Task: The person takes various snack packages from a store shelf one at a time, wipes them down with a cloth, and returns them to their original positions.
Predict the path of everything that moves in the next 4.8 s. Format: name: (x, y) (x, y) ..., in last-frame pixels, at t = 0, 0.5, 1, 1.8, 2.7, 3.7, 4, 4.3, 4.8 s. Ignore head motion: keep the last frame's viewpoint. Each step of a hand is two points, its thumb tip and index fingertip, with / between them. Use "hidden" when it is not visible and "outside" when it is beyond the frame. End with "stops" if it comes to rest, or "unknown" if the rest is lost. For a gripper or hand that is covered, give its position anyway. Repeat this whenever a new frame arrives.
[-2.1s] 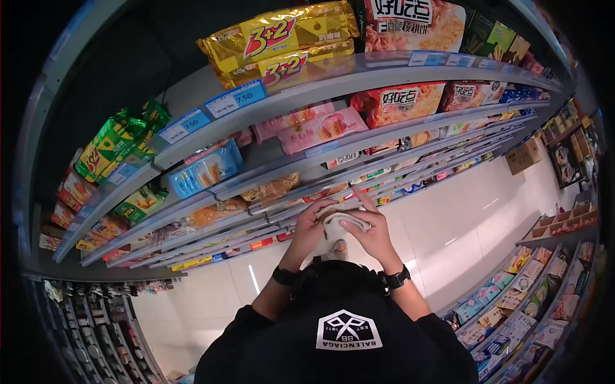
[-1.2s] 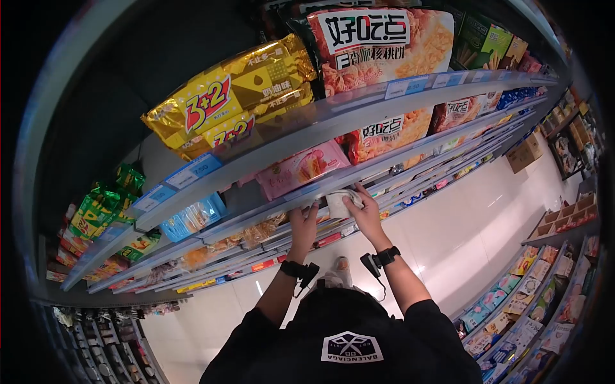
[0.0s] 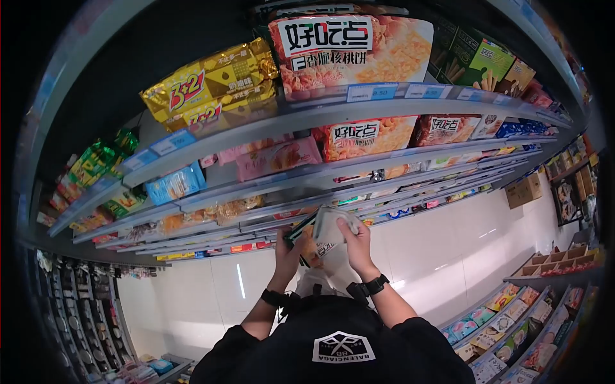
light grey cloth: (332, 228) (340, 328) (324, 358) outside (371, 368) outside outside outside (349, 381)
green biscuit pack: (308, 241) (339, 300) (318, 370) outside outside outside outside outside (346, 374)
left hand: (305, 236)/(296, 230) (308, 301)/(312, 290) (333, 361)/(315, 340) (282, 380)/(298, 366) (342, 375)/(327, 351) (289, 380)/(330, 368) outside/(348, 366) outside/(354, 372) (333, 355)/(356, 350)
right hand: (338, 223)/(339, 216) (348, 328)/(336, 320) (332, 365)/(319, 361) outside (371, 378)/(368, 358) outside outside outside outside

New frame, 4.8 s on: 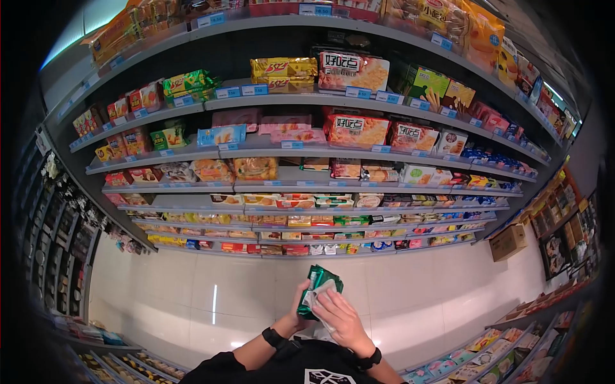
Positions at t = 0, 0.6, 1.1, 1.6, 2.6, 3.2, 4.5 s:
light grey cloth: (322, 300) (360, 267) (375, 261) (368, 238) (372, 187) (367, 180) (374, 193)
green biscuit pack: (320, 291) (334, 257) (346, 253) (345, 218) hidden hidden hidden
dark red biscuit pack: (345, 169) (345, 169) (345, 169) (345, 169) hidden hidden (340, 192)
left hand: (309, 281)/(331, 286) (317, 242)/(345, 241) (330, 235)/(352, 236) (332, 214)/(328, 214) (308, 169)/(308, 165) (335, 175)/(334, 173) (330, 181)/(331, 184)
right hand: (324, 320)/(314, 306) (373, 281)/(361, 263) (379, 266)/(372, 252) (360, 238)/(360, 223) (365, 177)/(368, 170) (362, 167)/(361, 173) (383, 184)/(375, 185)

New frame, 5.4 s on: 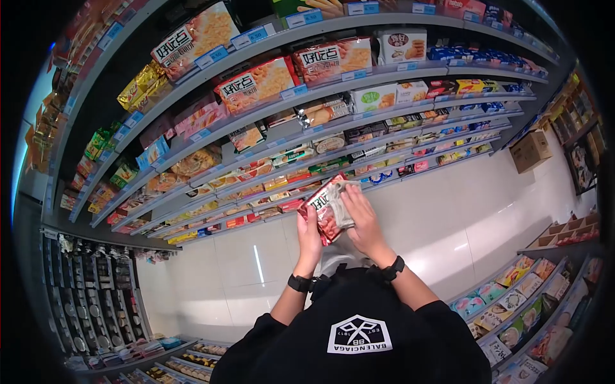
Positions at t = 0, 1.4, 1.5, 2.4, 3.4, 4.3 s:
light grey cloth: (341, 204) (353, 224) (336, 255) (343, 223) (348, 219) (327, 203)
dark red biscuit pack: (326, 208) (333, 230) (312, 223) (318, 214) (328, 223) (351, 238)
left hand: (308, 207)/(315, 199) (315, 239)/(311, 226) (307, 238)/(319, 222) (303, 226)/(329, 219) (317, 232)/(338, 213) (359, 267)/(318, 214)
right hand: (353, 223)/(343, 193) (360, 232)/(351, 218) (350, 261)/(337, 241) (361, 238)/(339, 230) (362, 236)/(347, 217) (343, 227)/(335, 205)

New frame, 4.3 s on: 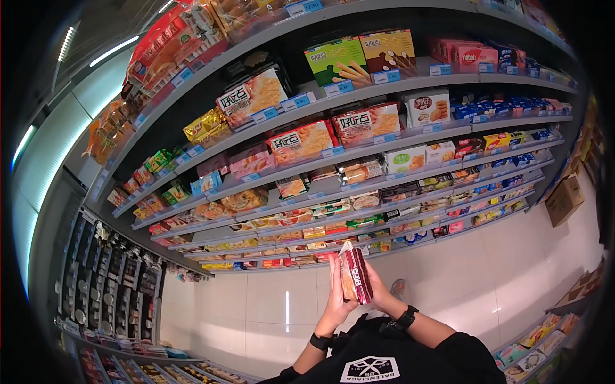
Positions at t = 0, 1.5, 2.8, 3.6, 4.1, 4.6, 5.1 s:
light grey cloth: (346, 249) (386, 299) (354, 234) (364, 182) (365, 185) (366, 189) (367, 194)
dark red biscuit pack: (355, 276) (351, 284) (329, 206) hidden hidden hidden hidden
long orange and silver cracker pack: (359, 172) (359, 172) (359, 172) hidden hidden (345, 186) (353, 204)
left hand: (359, 303)/(335, 256) (357, 299)/(339, 275) (324, 217)/(316, 206) (309, 188)/(308, 185) (317, 178)/(316, 171) (328, 178)/(336, 182) (340, 209)/(344, 200)
right hand: (356, 271)/(354, 253) (374, 280)/(370, 273) (339, 226)/(347, 210) (364, 183)/(364, 176) (364, 167)/(359, 164) (355, 182)/(343, 169) (370, 183)/(371, 182)

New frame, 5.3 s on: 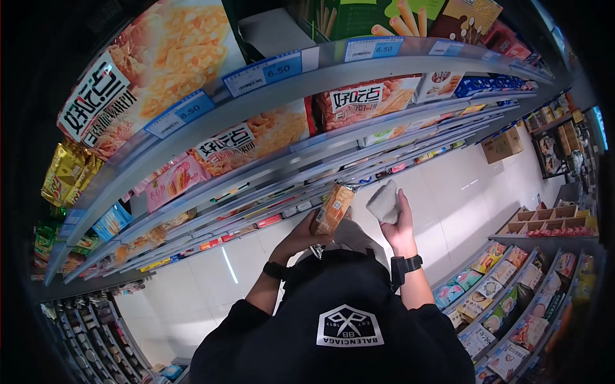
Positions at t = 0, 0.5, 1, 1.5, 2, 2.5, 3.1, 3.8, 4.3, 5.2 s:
light grey cloth: (383, 203) (361, 239) (443, 269) (432, 315) (443, 278) (407, 309) (440, 316) (437, 305) (449, 302) (431, 285)
long orange and silver cracker pack: (332, 210) (357, 216) (415, 273) (396, 291) (416, 290) (386, 302) (407, 303) (422, 290) (431, 288) (397, 265)
left hand: (333, 240)/(325, 207) (364, 257)/(350, 215) (422, 305)/(417, 265) (414, 320)/(394, 292) (430, 321)/(421, 293) (408, 327)/(390, 312) (414, 328)/(398, 308) (430, 335)/(419, 305) (432, 317)/(422, 300) (409, 297)/(405, 273)
right hand: (398, 192)/(389, 190) (364, 246)/(363, 234) (439, 275)/(445, 263) (434, 315)/(432, 305) (440, 288)/(434, 276) (401, 316)/(389, 307) (437, 320)/(440, 298) (436, 303)/(427, 295) (438, 316)/(435, 291) (422, 295)/(429, 268)

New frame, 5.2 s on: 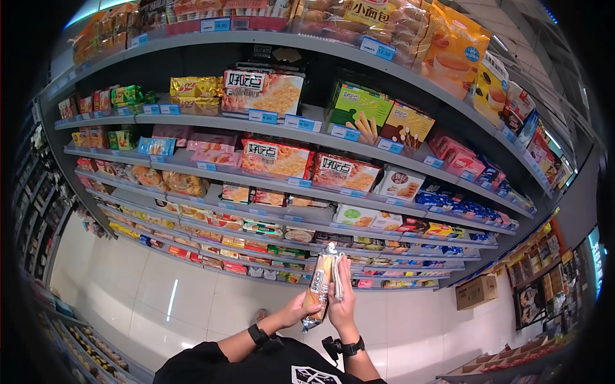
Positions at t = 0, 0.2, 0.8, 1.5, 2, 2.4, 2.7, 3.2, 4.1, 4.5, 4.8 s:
light grey cloth: (337, 278) (312, 276) (268, 264) (296, 264) (316, 248) (335, 230) (330, 218) (332, 218) (371, 225) (364, 226) (364, 227)
long orange and silver cracker pack: (320, 286) (303, 265) (249, 227) (253, 239) (287, 226) (310, 215) (307, 211) hidden hidden hidden hidden
left hand: (319, 304)/(323, 292) (300, 277)/(307, 271) (246, 237)/(262, 237) (266, 254)/(268, 243) (293, 242)/(295, 229) (290, 212)/(289, 207) (289, 212)/(287, 200) (295, 215)/(291, 206) (344, 220)/(340, 208) (350, 213)/(346, 207) (347, 218)/(344, 209)
right hand: (328, 284)/(339, 262) (307, 280)/(314, 258) (272, 253)/(269, 249) (300, 251)/(295, 250) (313, 236)/(314, 233) (327, 224)/(331, 219) (327, 212)/(334, 205) (330, 209)/(334, 204) (370, 217)/(381, 210) (365, 217)/(375, 211) (364, 217)/(373, 211)

